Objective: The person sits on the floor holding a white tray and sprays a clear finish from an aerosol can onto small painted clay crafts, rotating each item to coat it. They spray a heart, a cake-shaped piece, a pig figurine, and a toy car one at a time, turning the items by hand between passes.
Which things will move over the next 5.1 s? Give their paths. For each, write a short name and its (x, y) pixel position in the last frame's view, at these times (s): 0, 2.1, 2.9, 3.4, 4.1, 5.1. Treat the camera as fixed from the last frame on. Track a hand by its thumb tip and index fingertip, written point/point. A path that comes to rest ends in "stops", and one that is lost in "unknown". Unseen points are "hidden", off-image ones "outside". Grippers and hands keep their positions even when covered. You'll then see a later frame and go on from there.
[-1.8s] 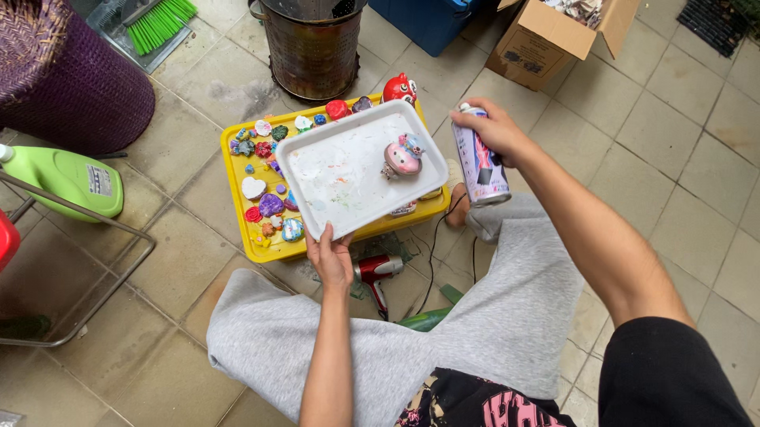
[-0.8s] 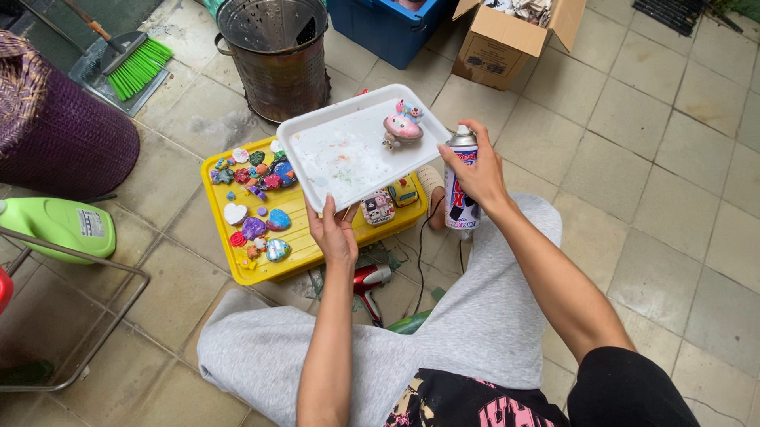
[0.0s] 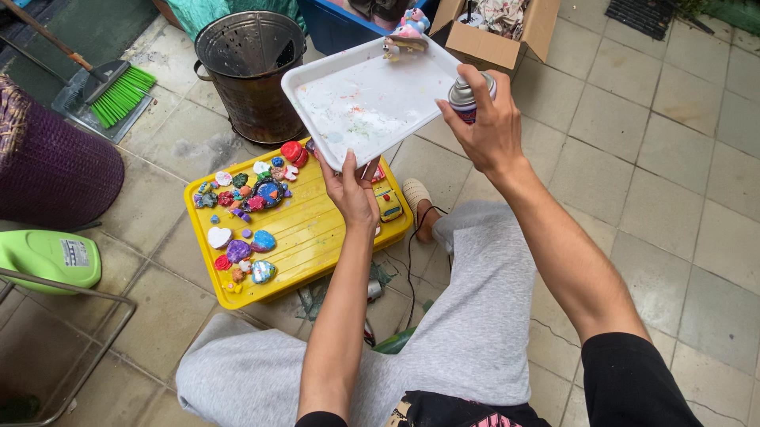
white plastic tray: (374, 101) (380, 114) (348, 157) (296, 256) (280, 277) (280, 274)
aerosol spray can: (471, 100) (475, 63) (462, 98) (389, 194) (352, 215) (298, 189)
pink clay figurine with brown base: (406, 37) (419, 62) (392, 98) (317, 206) (296, 232) (297, 234)
left hand: (349, 156)/(319, 140) (327, 175)/(308, 147) (294, 228)/(275, 203) (275, 320)/(247, 307) (274, 327)/(243, 323) (271, 318)/(245, 320)
right hand: (440, 105)/(461, 68) (473, 86)/(440, 78) (440, 104)/(444, 61) (370, 187)/(374, 152) (335, 221)/(332, 185) (286, 205)/(288, 173)

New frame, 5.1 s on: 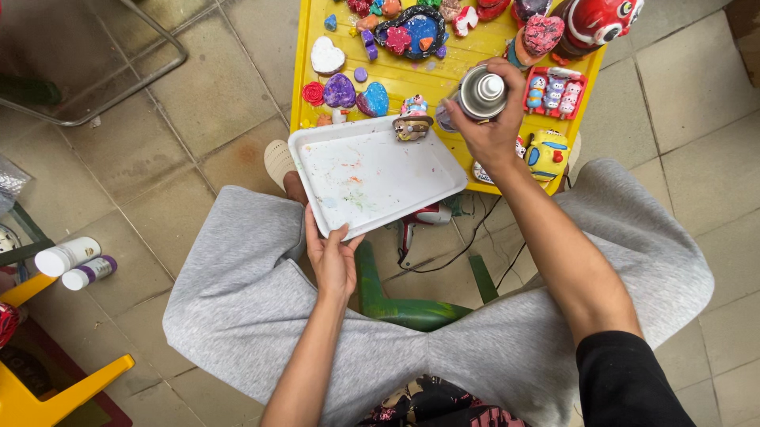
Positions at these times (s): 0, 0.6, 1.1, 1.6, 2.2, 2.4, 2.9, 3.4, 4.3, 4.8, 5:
white plastic tray: (375, 177) (374, 172) (373, 184) (387, 203) (255, 140) (179, 75) (177, 50) (178, 39) (426, 64) (400, 39) (401, 51)
aerosol spray can: (482, 100) (449, 68) (443, 59) (471, 84) (458, 144) (448, 149) (438, 162) (435, 126) (536, 169) (511, 117) (514, 118)
pink clay figurine with brown base: (412, 120) (417, 98) (416, 97) (416, 97) (416, 97) (416, 97) (416, 97) (416, 97) hidden hidden hidden
left hand: (343, 227)/(312, 200) (345, 224)/(311, 198) (345, 240)/(309, 211) (358, 257)/(323, 226) (205, 227)/(161, 187) (174, 164)/(142, 127) (186, 135)/(175, 103) (196, 126)/(192, 96) (371, 156)/(369, 125) (365, 139)/(352, 109) (335, 136)/(344, 113)
right hand: (446, 105)/(491, 69) (421, 79)/(452, 39) (415, 65)/(450, 23) (451, 75)/(495, 33) (440, 144)/(463, 116) (432, 151)/(452, 122) (426, 164)/(441, 136) (420, 133)/(439, 101) (515, 154)/(564, 136) (480, 124)/(530, 82) (496, 157)/(522, 136)

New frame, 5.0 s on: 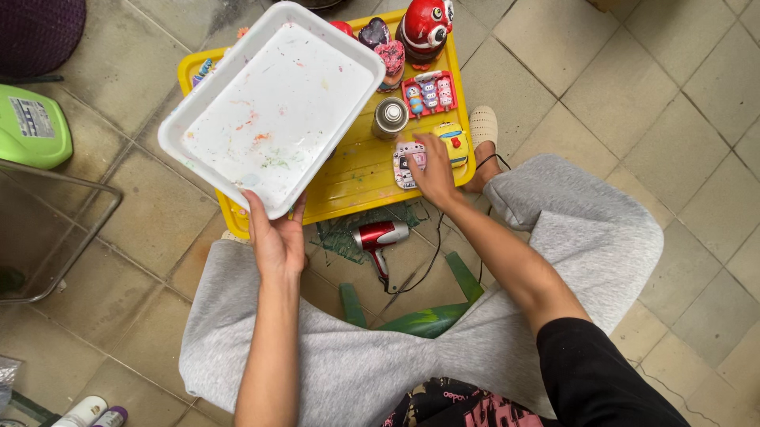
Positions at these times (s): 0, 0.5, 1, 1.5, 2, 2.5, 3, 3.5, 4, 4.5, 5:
white plastic tray: (272, 108) (269, 112) (264, 100) (276, 100) (264, 105) (239, 119) (252, 128) (260, 171) (282, 210) (273, 204) (311, 231)
left hand: (246, 195)/(253, 174) (236, 207)/(242, 184) (254, 204)/(252, 182) (264, 205)/(258, 183) (254, 205)/(249, 184) (215, 215)/(221, 193) (225, 217)/(231, 197) (229, 244)/(232, 226) (251, 284)/(251, 265) (247, 275)/(245, 257) (273, 284)/(277, 272)
right hand: (403, 154)/(414, 129) (394, 182)/(408, 148) (395, 185)/(402, 153) (398, 188)/(405, 155) (399, 188)/(405, 154) (398, 185)/(406, 157) (396, 186)/(400, 159) (398, 183)/(397, 158) (403, 190)/(402, 163) (396, 189)/(403, 164) (403, 180)/(407, 151)

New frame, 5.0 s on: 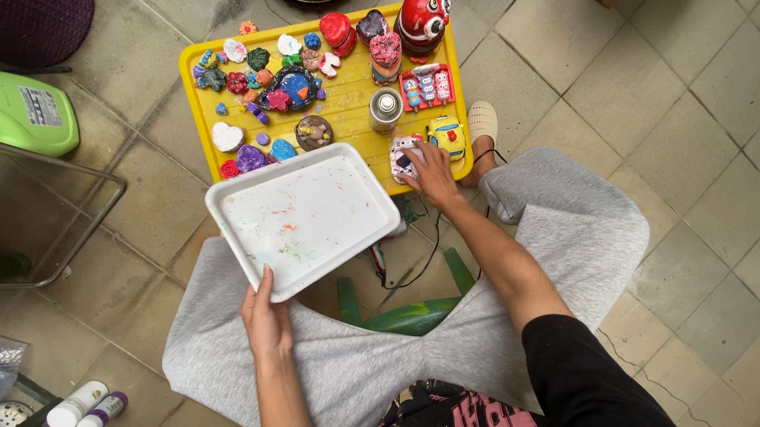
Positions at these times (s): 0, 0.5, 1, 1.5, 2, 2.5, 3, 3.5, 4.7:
white plastic tray: (303, 221) (320, 221) (355, 222) (392, 208) (385, 207) (355, 205) (369, 199) (383, 197) (384, 190)
yellow clay toy car: (446, 136) (444, 132) (495, 126) (405, 214) (385, 229) (357, 231) (372, 216) (377, 213) (387, 190)
left hand: (263, 272)/(269, 261) (254, 261)/(272, 248) (290, 249)/(304, 236) (297, 243)/(314, 223) (282, 269)/(314, 218) (278, 243)/(322, 200) (334, 244)/(333, 207) (327, 226)/(340, 203) (330, 239)/(341, 211)
right hand: (398, 173)/(402, 143) (426, 137)/(464, 107) (535, 113)/(484, 112) (410, 255)/(407, 195) (390, 273)/(376, 214) (361, 276)/(346, 212) (368, 262)/(372, 193) (372, 255)/(377, 192) (466, 245)/(464, 204)

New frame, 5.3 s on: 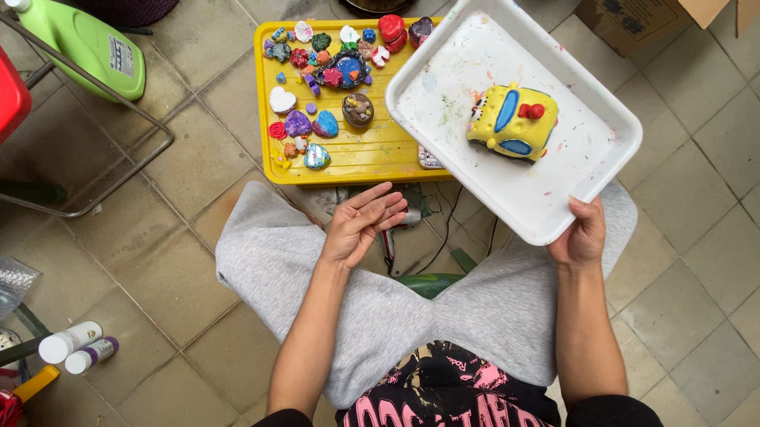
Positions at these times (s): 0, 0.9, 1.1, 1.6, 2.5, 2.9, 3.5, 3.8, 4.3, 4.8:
white plastic tray: (513, 116) (450, 167) (427, 190) (417, 175) (304, 74) (322, 73) (500, 104) (581, 131) (660, 105) (614, 109)
aerosol spray can: (428, 85) (428, 85) (428, 85) (428, 85) (428, 85) (431, 75) (741, 328) outside outside outside
yellow clay toy car: (513, 122) (453, 176) (429, 192) (419, 178) (311, 81) (327, 76) (511, 98) (605, 119) (701, 93) (654, 95)
left hand: (378, 205)/(388, 185) (309, 173)/(368, 167) (322, 184)/(374, 165) (324, 193)/(349, 165) (253, 168)/(255, 111) (261, 150)/(272, 99) (445, 180)/(453, 128) (530, 211)/(547, 146) (597, 198)/(628, 134) (568, 209)/(594, 132)
right hand: (574, 202)/(570, 163) (540, 212)/(519, 179) (522, 207)/(498, 178) (512, 162)/(480, 153) (415, 112)/(455, 60) (407, 85)/(440, 53) (595, 223)/(682, 203) (690, 274)/outside outside (705, 294)/outside

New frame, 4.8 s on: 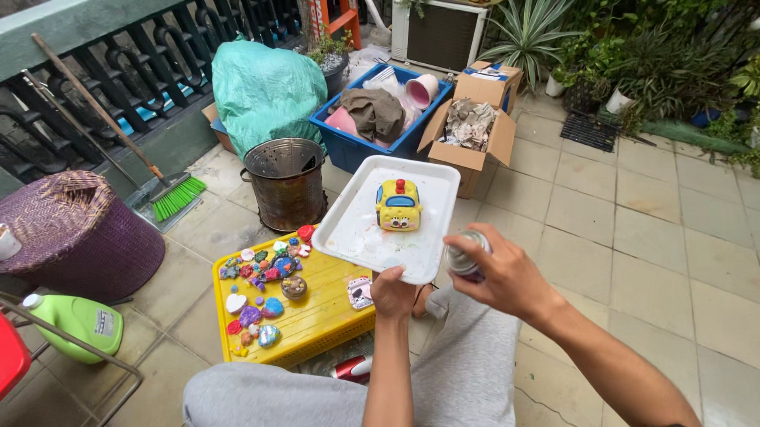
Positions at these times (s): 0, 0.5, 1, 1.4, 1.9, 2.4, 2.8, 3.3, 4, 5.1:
white plastic tray: (388, 217) (405, 199) (408, 192) (452, 187) (488, 194) (487, 187) (489, 186) (485, 190) (481, 195) (469, 203)
aerosol spray can: (467, 257) (491, 243) (500, 222) (531, 218) (547, 206) (550, 189) (543, 192) (544, 197) (573, 214) (571, 236)
yellow clay toy car: (399, 205) (416, 187) (419, 182) (465, 177) (499, 186) (499, 178) (500, 178) (495, 180) (490, 184) (470, 193)
left hand: (397, 270)/(395, 231) (411, 247)/(406, 212) (435, 244)/(412, 202) (471, 239)/(456, 195) (497, 239)/(484, 200) (506, 242)/(491, 201) (505, 242)/(492, 203) (492, 242)/(478, 204) (450, 235)/(456, 208) (409, 238)/(423, 212)
right hand: (456, 271)/(454, 232) (473, 254)/(473, 214) (483, 237)/(481, 193) (506, 230)/(504, 184) (528, 232)/(527, 188) (531, 225)/(522, 182) (524, 222)/(517, 178) (527, 228)/(513, 184) (535, 227)/(531, 177) (516, 232)/(527, 188)

